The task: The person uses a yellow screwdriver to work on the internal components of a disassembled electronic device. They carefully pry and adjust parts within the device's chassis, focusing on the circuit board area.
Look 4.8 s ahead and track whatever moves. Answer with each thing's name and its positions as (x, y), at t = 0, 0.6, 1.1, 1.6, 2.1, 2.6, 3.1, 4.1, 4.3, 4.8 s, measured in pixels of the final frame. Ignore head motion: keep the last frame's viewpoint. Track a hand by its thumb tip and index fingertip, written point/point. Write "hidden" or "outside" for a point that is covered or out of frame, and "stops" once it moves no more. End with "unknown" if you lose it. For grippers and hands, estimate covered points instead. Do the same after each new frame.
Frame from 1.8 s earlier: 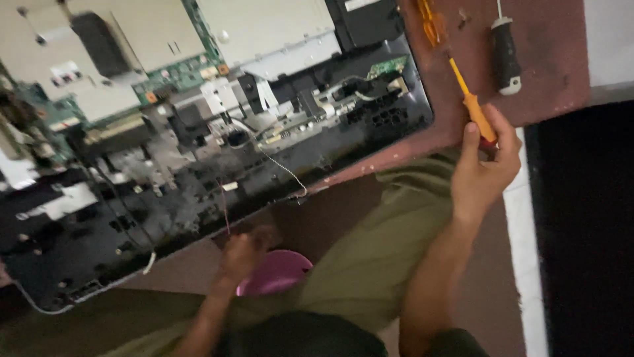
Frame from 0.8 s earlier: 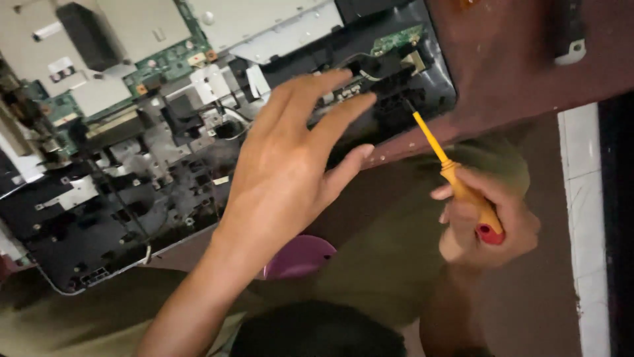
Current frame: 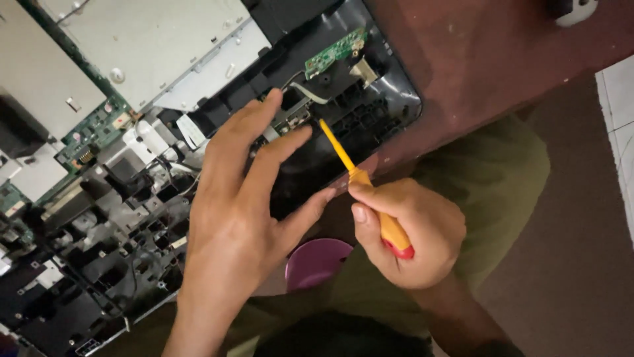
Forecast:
left hand: (331, 185)/(304, 133) (329, 183)/(307, 145) (334, 185)/(311, 149) (331, 185)/(309, 147) (331, 182)/(313, 145) (330, 181)/(309, 144) (320, 185)/(296, 141) (330, 189)/(294, 189) stops
right hand: (361, 204)/(360, 189) (358, 205)/(357, 189) (386, 216)/(359, 191) (374, 216)/(383, 192) (367, 213)/(366, 178) (361, 198)/(368, 165) (375, 190)/(386, 166) (370, 184)/(422, 141) (365, 183)/(406, 141) (377, 174)/(391, 131)

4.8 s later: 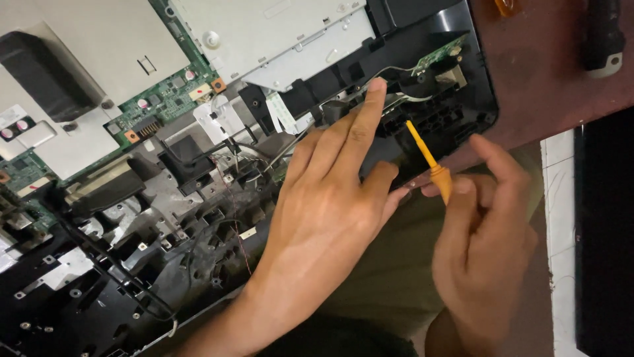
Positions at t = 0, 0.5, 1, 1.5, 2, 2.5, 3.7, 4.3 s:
left hand: (407, 181)/(371, 190) (404, 179)/(373, 187) (409, 184)/(369, 188) (403, 185)/(368, 190) (404, 185)/(367, 193) (400, 187)/(369, 196) (397, 191)/(367, 193) (398, 183)/(370, 192)
right hand: (468, 179)/(481, 139) (450, 178)/(458, 167) (476, 195)/(475, 160) (419, 195)/(455, 152) (459, 192)/(471, 149) (449, 188)/(488, 136) (464, 193)/(494, 144) (471, 196)/(489, 143)

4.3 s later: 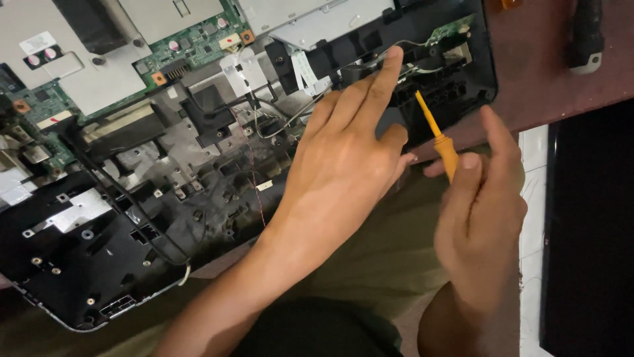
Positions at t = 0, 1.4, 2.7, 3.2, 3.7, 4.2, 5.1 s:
left hand: (401, 152)/(376, 157) (408, 153)/(377, 154) (404, 154)/(384, 147) (404, 154)/(386, 147) (403, 152)/(385, 149) (404, 158)/(381, 149) (404, 160)/(386, 151)
right hand: (472, 157)/(489, 113) (455, 150)/(492, 110) (435, 148)/(479, 109) (462, 148)/(476, 117) (480, 146)/(487, 112) (438, 157)/(462, 116) (433, 164)/(462, 123)

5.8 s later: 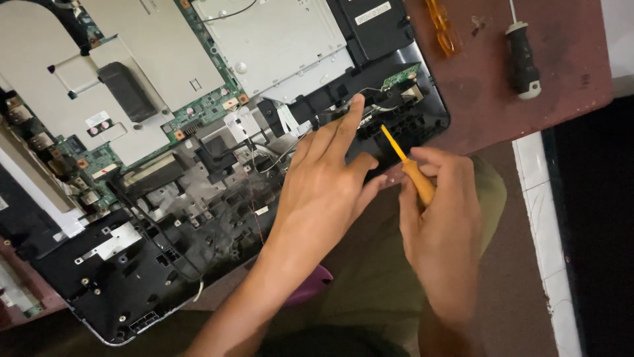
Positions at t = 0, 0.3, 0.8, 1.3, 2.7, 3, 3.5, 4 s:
yellow screwdriver: (410, 167) (409, 168) (408, 166) (408, 166) (408, 165) (409, 164) (405, 164) (424, 176)
right hand: (407, 178)/(416, 153) (424, 170)/(423, 153) (407, 175)/(412, 152) (421, 166)/(439, 135) (401, 165)/(418, 142) (416, 165)/(425, 140) (399, 165)/(415, 140) (423, 180)/(436, 154)

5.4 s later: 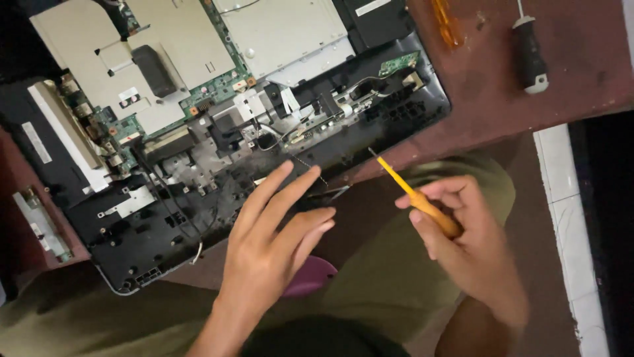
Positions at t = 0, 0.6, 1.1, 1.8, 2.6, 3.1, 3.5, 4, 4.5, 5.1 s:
yellow screwdriver: (417, 198) (387, 168) (383, 166) (377, 168) (380, 164) (372, 168) (373, 170) (375, 167) (376, 167) (382, 161)
left hand: (327, 218)/(327, 214) (331, 156)/(331, 156) (336, 154)/(337, 154) (333, 155)/(332, 156) stops
right hand: (415, 216)/(427, 202) (387, 180)/(389, 164) (384, 177)/(386, 162) (392, 174)/(385, 167) (387, 172)/(385, 162) (369, 179)/(367, 175) (363, 178)/(385, 174) (385, 171)/(384, 170) (371, 178)/(386, 166) (378, 170)/(383, 166)

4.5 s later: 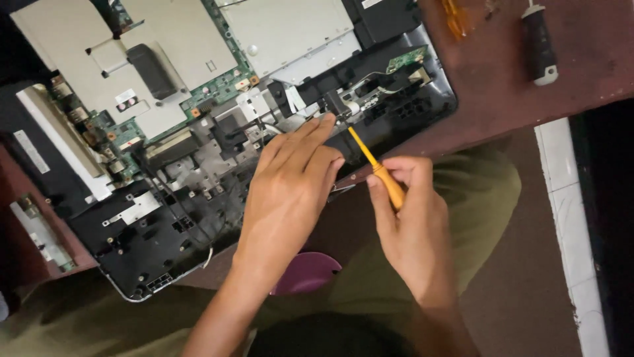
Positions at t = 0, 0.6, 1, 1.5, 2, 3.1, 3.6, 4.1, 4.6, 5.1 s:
right hand: (374, 181)/(389, 167) (382, 173)/(387, 169) (386, 175)/(397, 164) (377, 173)/(379, 174) (377, 175)/(384, 173) (397, 173)/(389, 171) (376, 177)/(393, 170) (382, 169)/(386, 158) (374, 174)/(394, 149) (382, 175)/(380, 158)

